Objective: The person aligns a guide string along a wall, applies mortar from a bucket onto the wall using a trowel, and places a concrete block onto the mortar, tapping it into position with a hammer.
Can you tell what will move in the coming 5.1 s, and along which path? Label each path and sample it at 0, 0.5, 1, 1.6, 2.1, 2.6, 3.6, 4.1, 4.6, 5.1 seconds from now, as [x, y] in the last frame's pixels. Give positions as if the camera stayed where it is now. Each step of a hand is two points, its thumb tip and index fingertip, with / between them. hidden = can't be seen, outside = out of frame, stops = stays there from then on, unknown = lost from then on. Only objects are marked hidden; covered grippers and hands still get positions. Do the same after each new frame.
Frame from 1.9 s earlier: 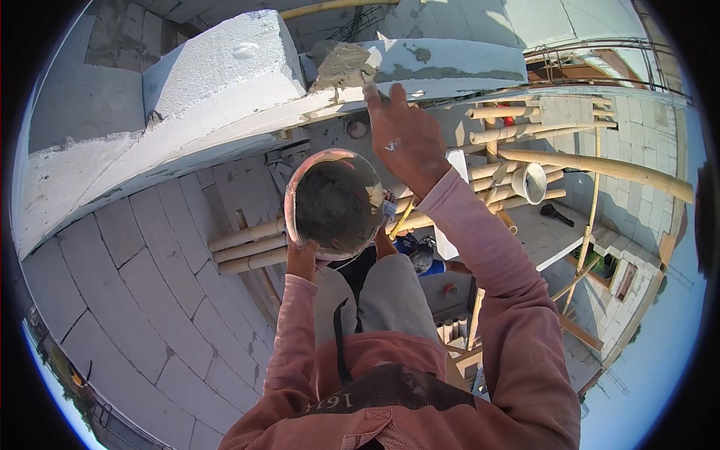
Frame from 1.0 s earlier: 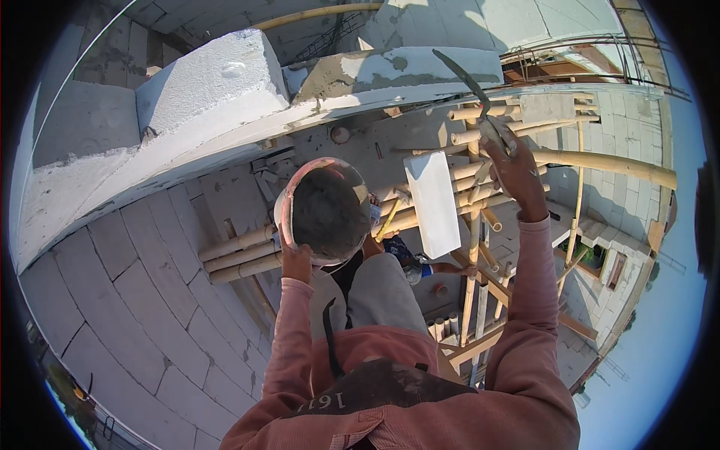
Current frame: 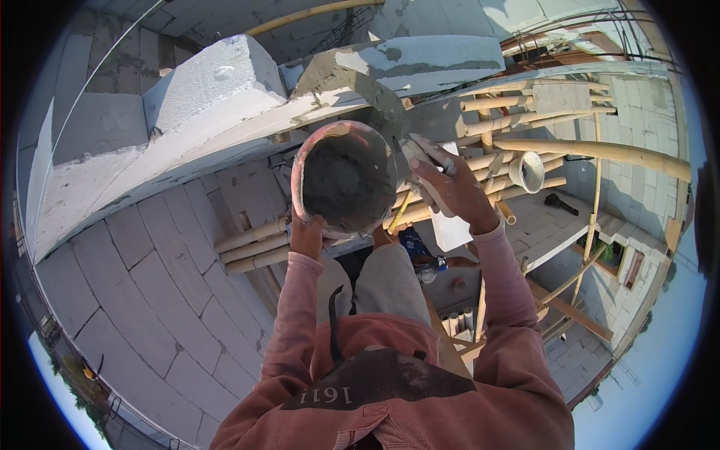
pink mortar bucket: [344, 180] [333, 203] [359, 177] [378, 163] [365, 180] [352, 202] [381, 178] [375, 182] [364, 191] [384, 173]
steel trowel: [394, 127] [428, 51] [418, 189] [445, 183] [432, 57] [471, 42] [413, 199] [473, 81] [493, 90] [409, 190]
left hand: [321, 220]/[315, 201] [311, 241]/[303, 220] [333, 219]/[325, 192] [351, 201]/[346, 187] [340, 220]/[333, 204] [326, 240]/[320, 228] [346, 217]/[338, 191] [347, 221]/[339, 206] [338, 229]/[331, 212] [350, 210]/[337, 173]
right hand: [417, 165]/[409, 147] [439, 89]/[442, 69] [442, 228]/[436, 214] [480, 222]/[457, 212] [450, 101]/[449, 79] [481, 71]/[479, 59] [439, 234]/[424, 226] [485, 125]/[491, 99] [496, 145]/[505, 124] [425, 223]/[417, 214]

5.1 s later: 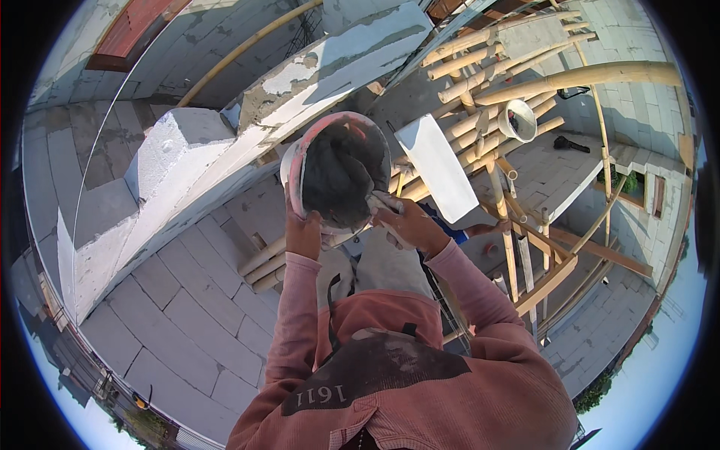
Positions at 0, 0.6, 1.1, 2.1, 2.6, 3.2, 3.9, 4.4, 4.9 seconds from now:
pink mortar bucket: [338, 172] [330, 180] [326, 202] [321, 188] [301, 186] [264, 255] [261, 258] [262, 273] [267, 270]
steel trowel: [360, 182] [440, 56] [430, 39] [348, 202] [334, 199] [250, 126] [257, 158] [245, 178] [230, 132]
left hand: [314, 215]/[296, 186] [310, 223]/[303, 213] [307, 243]/[301, 232] [299, 232]/[275, 199] [282, 231]/[279, 225] [261, 295]/[260, 284] [264, 297]/[265, 287] [267, 308]/[268, 301] [268, 305]/[269, 297]
right hand: [380, 211]/[378, 202] [451, 100]/[447, 90] [432, 65]/[442, 56] [362, 231]/[363, 223] [373, 239]/[355, 232] [252, 178]/[257, 166] [250, 226]/[257, 199] [247, 248]/[247, 231] [206, 210]/[211, 181]

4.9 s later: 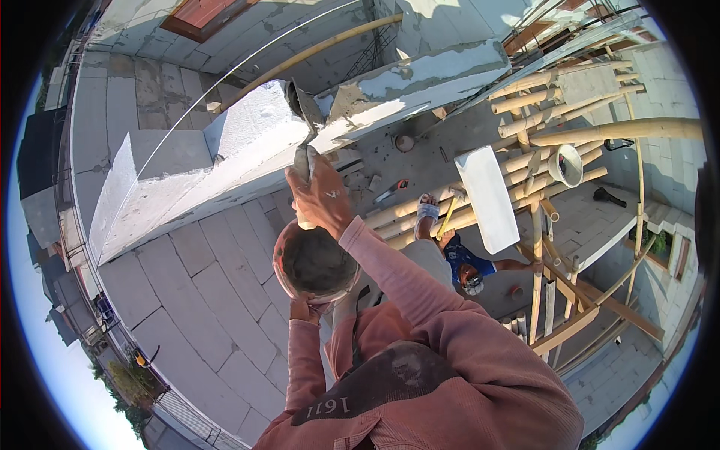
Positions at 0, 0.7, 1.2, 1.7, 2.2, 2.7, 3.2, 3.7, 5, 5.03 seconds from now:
pink mortar bucket: [316, 261] [314, 257] [299, 272] [310, 266] [314, 261] stops
steel trowel: [305, 124] [337, 274] [321, 257] stops
left hand: [309, 294]/[311, 287] [323, 288]/[325, 283] [320, 286]/[322, 283] [324, 284]/[327, 284] [360, 226]/[356, 226] [463, 146]/[456, 142] [475, 153]/[471, 158] [483, 153]/[478, 148] [477, 173]/[499, 178] [479, 170]/[500, 178]
right hand: [284, 185]/[295, 159] [317, 279]/[324, 284] [397, 232]/[404, 227] [442, 243]/[444, 243] [443, 212]/[451, 213] [495, 253]/[491, 256] [511, 247]/[505, 247] [516, 242]/[508, 243] [497, 230]/[514, 213] [498, 230]/[515, 212]

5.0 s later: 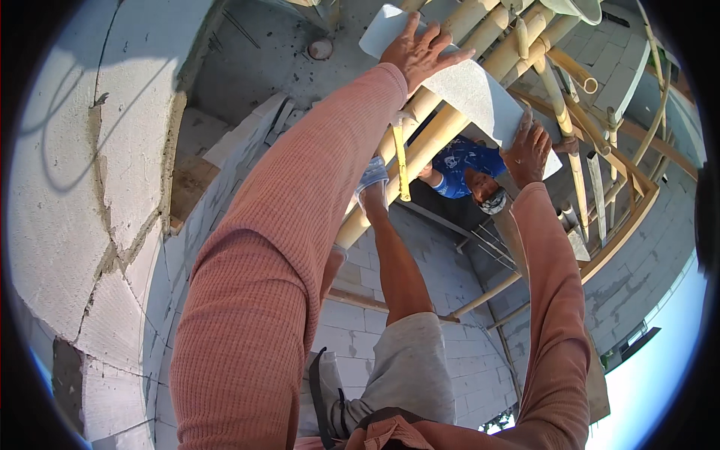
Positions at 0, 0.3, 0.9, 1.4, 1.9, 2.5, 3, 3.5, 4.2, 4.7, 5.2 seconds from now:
long white concrete block: [466, 90] [465, 82] [352, 436] hidden hidden hidden hidden hidden hidden hidden hidden
left hand: [413, 56]/[468, 53] [399, 42]/[460, 37] [286, 424]/[254, 429] unknown
right hand: [504, 146]/[528, 109] [519, 148]/[540, 97] [489, 378]/[462, 381] unknown

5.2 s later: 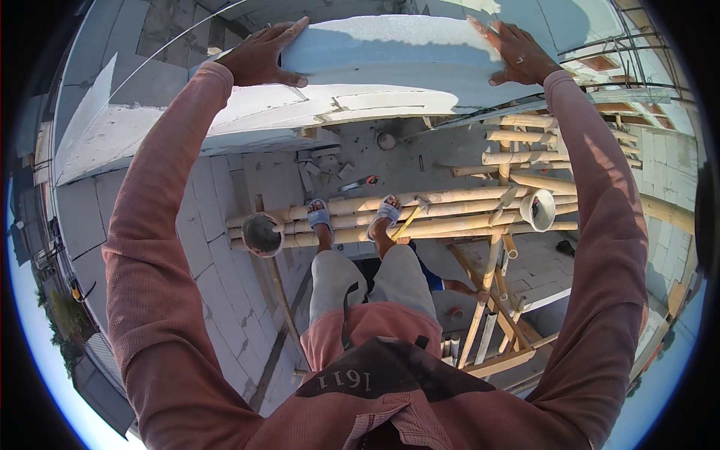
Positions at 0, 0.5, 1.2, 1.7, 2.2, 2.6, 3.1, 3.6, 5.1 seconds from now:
long white concrete block: [391, 58] [386, 61] [403, 56] [350, 37] [304, 27] [361, 52] [397, 60] [394, 57] [473, 64]
yellow-handled claw hammer: [408, 219] [408, 219] [408, 219] [412, 215] [415, 218] [372, 183] [333, 134] [421, 72] [547, 78]
right hand: [492, 80]/[468, 21] [490, 78]/[476, 22] [466, 81]/[486, 55] [402, 227]/[402, 228] [405, 222]/[406, 226] [367, 184]/[362, 189] [326, 134]/[321, 140] [402, 124]/[423, 109] [542, 122]/[551, 114]

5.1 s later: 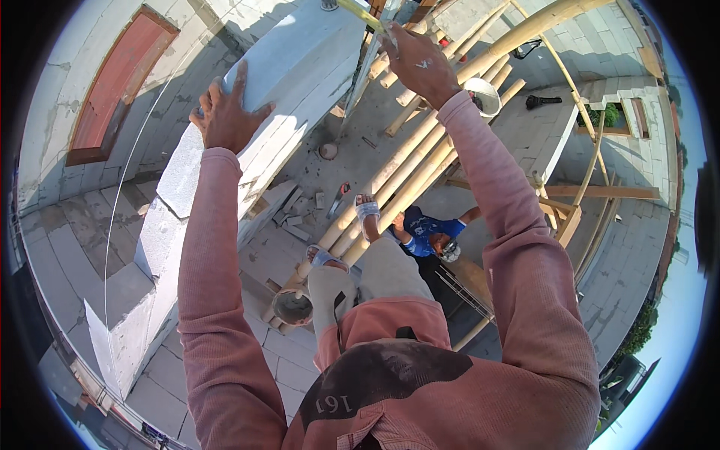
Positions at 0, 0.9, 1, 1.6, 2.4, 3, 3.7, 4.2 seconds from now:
long white concrete block: [295, 65] [268, 93] [265, 97] [272, 98] [278, 98] [280, 102] [271, 96] [267, 98]
yellow-handled claw hammer: [358, 11] [322, 22] [317, 21] [349, 56] [391, 83] [365, 69] [353, 60] [349, 59]
left hand: [269, 104]/[244, 63] [208, 192]/[177, 156] [204, 202]/[174, 164] [212, 221]/[173, 176] [216, 217]/[174, 179] [212, 216]/[173, 177] [214, 207]/[174, 171] [213, 208]/[173, 170]
right hand: [384, 51]/[388, 36] [361, 64]/[364, 48] [361, 67]/[364, 50] [377, 98]/[383, 80] [389, 112]/[400, 100] [373, 109]/[385, 92] [364, 105]/[385, 89] [367, 103]/[383, 86]

